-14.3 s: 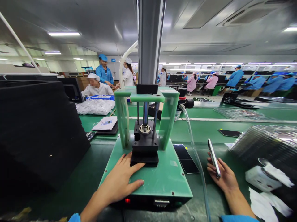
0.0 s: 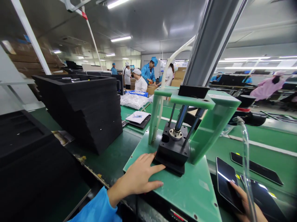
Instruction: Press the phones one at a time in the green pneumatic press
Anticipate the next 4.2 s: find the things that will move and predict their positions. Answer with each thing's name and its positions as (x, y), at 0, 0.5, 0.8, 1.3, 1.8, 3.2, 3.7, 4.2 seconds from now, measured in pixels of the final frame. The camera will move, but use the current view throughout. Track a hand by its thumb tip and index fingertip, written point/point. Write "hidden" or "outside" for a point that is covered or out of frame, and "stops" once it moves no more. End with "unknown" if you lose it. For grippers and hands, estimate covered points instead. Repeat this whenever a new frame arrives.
black smartphone with yellow tab: hidden hidden hidden hidden hidden (173, 163) (121, 178) (106, 156)
black smartphone with silver edge: (229, 184) (228, 184) (228, 183) (228, 182) (228, 182) hidden (185, 179) (169, 147)
left hand: (163, 187)/(166, 167) (163, 187)/(166, 167) (162, 187)/(165, 167) (160, 182)/(164, 166) (160, 181)/(164, 166) (176, 158)/(175, 151) (102, 196)/(115, 182) (101, 176)/(109, 160)

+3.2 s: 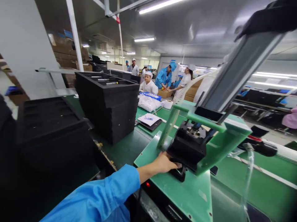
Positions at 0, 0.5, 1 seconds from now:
black smartphone with yellow tab: (178, 168) (134, 167) (124, 148)
black smartphone with silver edge: hidden (187, 183) (176, 154)
left hand: (182, 165)/(181, 159) (120, 176)/(128, 169) (119, 162)/(126, 151)

